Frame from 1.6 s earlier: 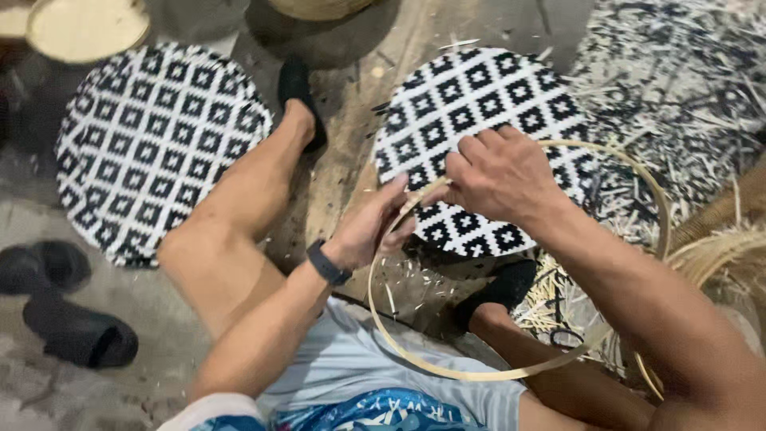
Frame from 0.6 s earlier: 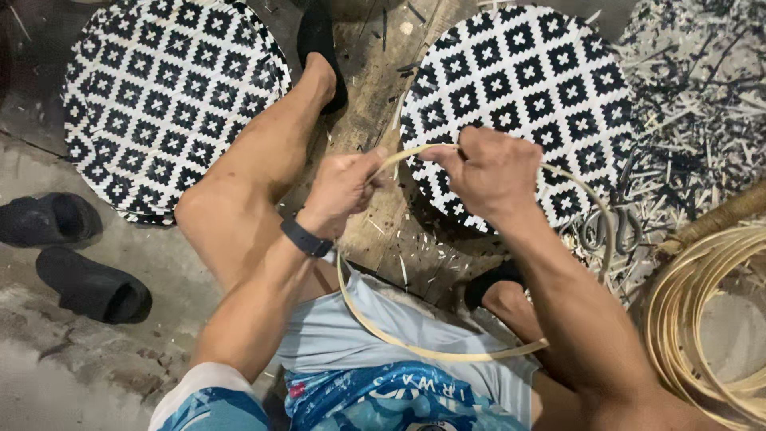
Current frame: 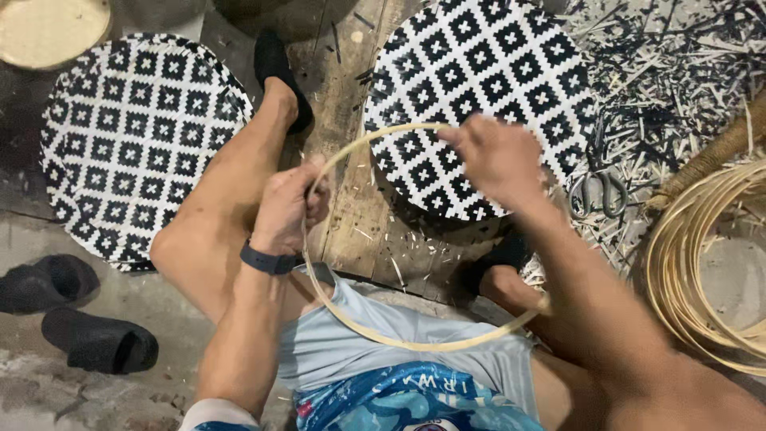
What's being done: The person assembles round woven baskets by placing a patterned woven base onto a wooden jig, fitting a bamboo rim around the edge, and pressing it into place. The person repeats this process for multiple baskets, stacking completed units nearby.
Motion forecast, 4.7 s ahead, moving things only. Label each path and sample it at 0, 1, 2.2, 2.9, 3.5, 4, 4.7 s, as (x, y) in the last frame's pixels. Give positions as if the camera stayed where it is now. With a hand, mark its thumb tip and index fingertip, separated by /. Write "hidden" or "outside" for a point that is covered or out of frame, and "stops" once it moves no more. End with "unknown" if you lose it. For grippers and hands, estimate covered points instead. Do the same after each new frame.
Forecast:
thin bamboo hoop: (433, 236) (488, 254) (497, 260) (447, 95) (465, 146) (470, 112) (468, 86)
left hand: (311, 159)/(314, 185) (381, 149)/(381, 180) (359, 120)/(376, 175) (267, 80)/(292, 122) (294, 78)/(300, 121) (296, 35)/(339, 42) (314, 57)/(324, 79)
right hand: (453, 126)/(472, 146) (392, 158)/(453, 139) (371, 180)/(405, 157) (666, 31)/(602, 51) (644, 46)/(626, 96) (511, 169)/(502, 171) (638, 69)/(621, 57)

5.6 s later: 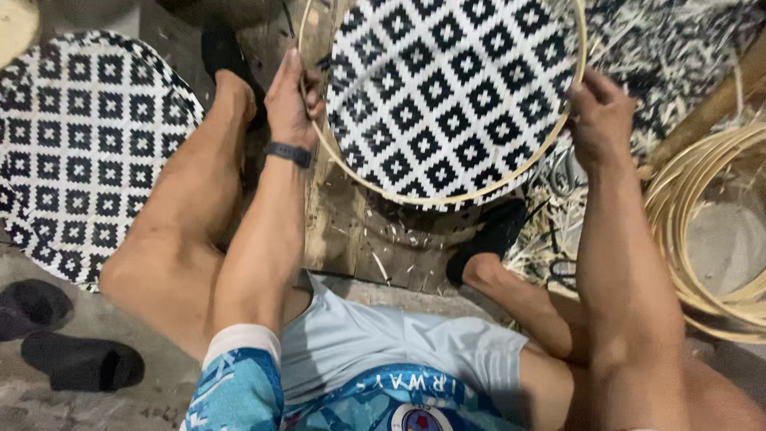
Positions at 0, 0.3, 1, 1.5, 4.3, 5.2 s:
thin bamboo hoop: (442, 66) (453, 110) (448, 96) (449, 89) (440, 83) (424, 132)
round black-and-white woven mat: (449, 86) (449, 86) (449, 86) (452, 84) (444, 26) (433, 100)
left hand: (292, 56)/(298, 47) (317, 72)/(320, 85) (325, 78)/(327, 73) (344, 84)/(339, 68) unknown
right hand: (572, 90)/(576, 70) (592, 70)/(564, 89) (558, 101)/(562, 92) (549, 106)/(552, 98) (453, 39)/(464, 16) (503, 70)/(491, 92)

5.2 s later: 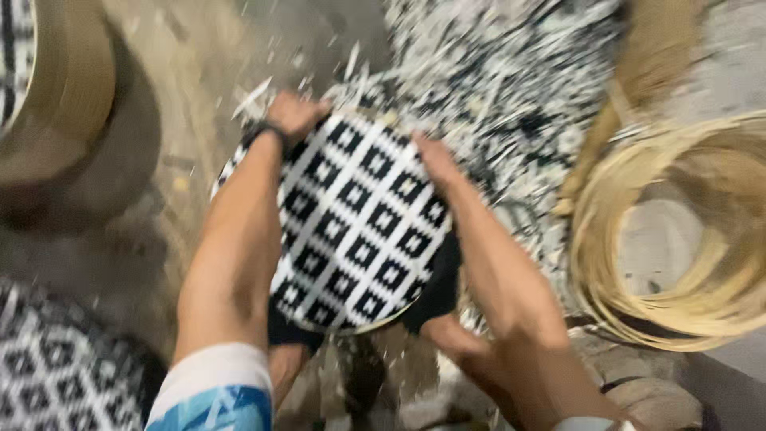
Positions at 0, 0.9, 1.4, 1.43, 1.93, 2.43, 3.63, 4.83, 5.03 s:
thin bamboo hoop: (357, 221) (350, 229) (347, 232) (351, 230) (369, 218) (375, 216) (337, 227) (349, 259) (353, 251)
round black-and-white woven mat: (347, 220) (339, 227) (342, 233) (346, 231) (367, 219) (373, 216) (338, 224) (349, 259) (353, 251)
left hand: (328, 106)/(310, 118) (313, 93)/(298, 80) (235, 187)/(249, 205) (237, 186)/(252, 206) (253, 173)/(259, 192) (254, 169)/(268, 187) (214, 222)/(240, 225) (239, 235)/(234, 229) (247, 232)/(213, 229)
right hand: (419, 132)/(417, 149) (312, 79)/(321, 94) (278, 127)/(333, 126) (281, 127)/(335, 127) (271, 152)/(317, 138) (269, 143)/(326, 136) (452, 190)/(441, 189) (460, 221)/(447, 226) (426, 227)/(444, 201)

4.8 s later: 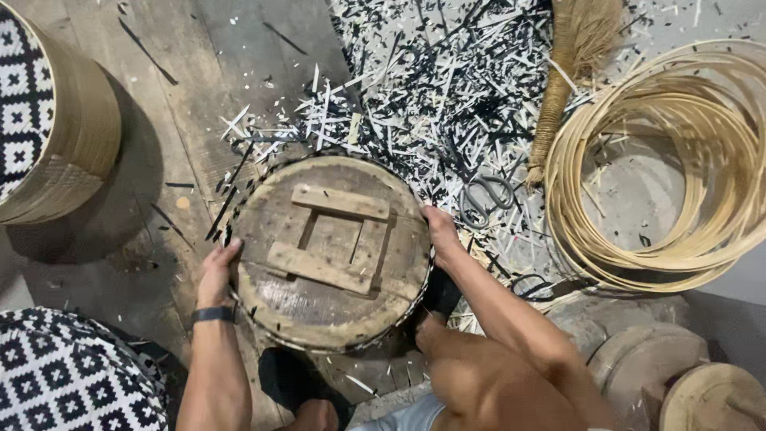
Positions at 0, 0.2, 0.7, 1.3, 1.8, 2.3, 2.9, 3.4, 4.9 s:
thin bamboo hoop: (330, 254) (331, 244) (325, 248) (328, 247) (328, 229) (330, 223) (324, 228) stops
round black-and-white woven mat: (330, 254) (331, 244) (325, 248) (328, 247) (328, 229) (330, 223) (324, 228) stops
round wooden jig: (332, 249) (331, 241) (326, 247) (329, 245) (328, 227) (330, 222) (324, 227) stops
large metal scissors: (479, 192) (479, 192) (479, 192) (479, 192) (467, 212) (437, 203) (436, 225) (416, 193) (420, 207)
left hand: (235, 243)/(232, 242) (240, 238)/(213, 241) (311, 266)/(251, 254) (326, 272)/(267, 265) (310, 243)/(265, 216) (311, 237)/(268, 209) (306, 230)/(288, 185) (308, 231)/(292, 186) (302, 241)/(260, 213)
right hand: (420, 207)/(413, 215) (390, 215)/(405, 191) (336, 239)/(312, 194) (413, 199)/(424, 185) (470, 241)/(478, 227) (435, 207)/(451, 186) (439, 233)/(451, 222) (424, 205)/(434, 189) (426, 210)/(442, 200)

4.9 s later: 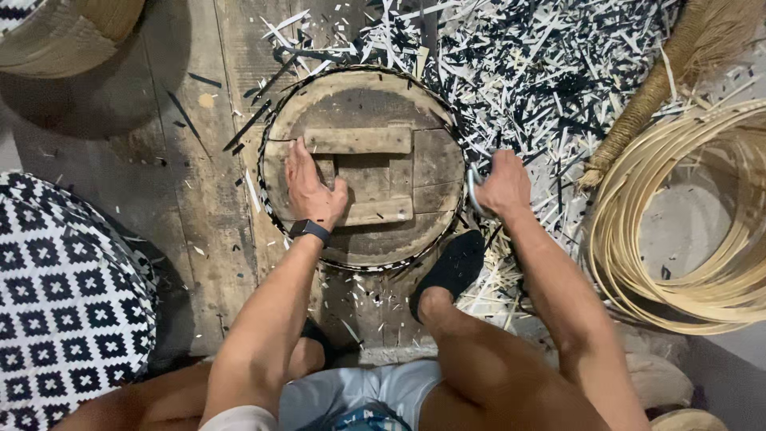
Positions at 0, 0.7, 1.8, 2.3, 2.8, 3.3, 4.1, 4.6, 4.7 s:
round wooden jig: (363, 168) (366, 183) (368, 183) (368, 181) (367, 182) (373, 176) (369, 181) (360, 172) (361, 173)
large metal scissors: (474, 174) (489, 175) (484, 186) (478, 166) (494, 223) (481, 221) (492, 208) (480, 179) (474, 169)
left hand: (336, 181)/(297, 140) (339, 188)/(316, 137) (341, 185)/(318, 132) (338, 180)/(319, 125) (331, 197)/(302, 175) (338, 197)/(316, 180) (340, 198)/(321, 177) (345, 197)/(279, 189) (348, 197)/(281, 188)
right hand: (476, 176)/(496, 168) (495, 187)/(503, 188) (487, 190)/(494, 198) (488, 168)/(489, 168) (485, 224)/(501, 214) (473, 224)/(484, 229) (486, 215)/(503, 205) (477, 184)/(492, 177) (472, 176)/(491, 162)

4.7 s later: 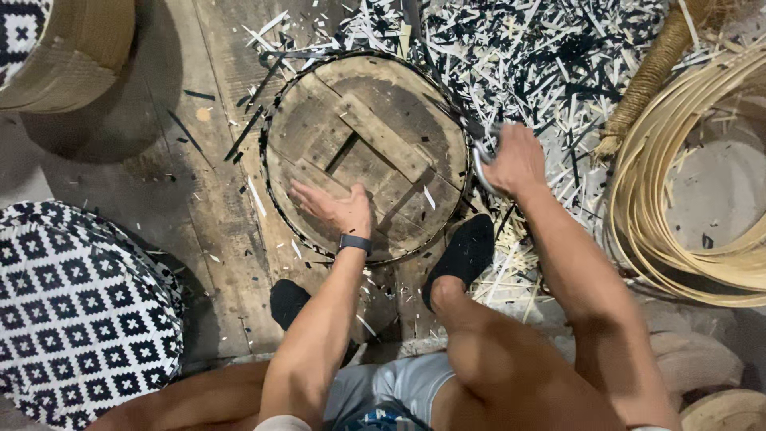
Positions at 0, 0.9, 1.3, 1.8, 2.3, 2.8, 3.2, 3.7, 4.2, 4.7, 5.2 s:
thin bamboo hoop: (366, 158) (376, 169) (371, 174) (373, 174) (365, 177) (366, 177) (360, 176) (353, 177) (355, 178) (361, 182) (363, 183)
round black-and-white woven mat: (366, 158) (376, 169) (371, 174) (373, 174) (365, 177) (366, 177) (360, 176) (353, 177) (355, 178) (361, 182) (363, 183)
round wooden jig: (366, 158) (376, 169) (371, 174) (373, 174) (365, 177) (366, 177) (360, 176) (353, 177) (355, 178) (361, 182) (363, 183)
large metal scissors: (481, 144) (481, 130) (490, 161) (478, 130) (485, 152) (470, 119) (487, 161) (482, 157) (470, 148) (483, 150) (475, 140)
left hand: (355, 184)/(289, 180) (360, 190)/(298, 168) (347, 188)/(301, 147) (349, 188)/(304, 147) (341, 184)/(310, 131) (343, 185)/(313, 130) (347, 167)/(290, 138) (340, 205)/(282, 185) (336, 199)/(285, 172) (339, 201)/(294, 162) (340, 202)/(299, 159)
right hand: (483, 151)/(503, 135) (485, 145)/(502, 125) (492, 167)/(502, 159) (485, 145)/(499, 133) (486, 167)/(500, 158) (473, 136)/(485, 117) (494, 173)/(502, 169) (492, 165)/(493, 162) (482, 163)/(485, 156) (497, 161)/(499, 164) (483, 149)/(494, 139)

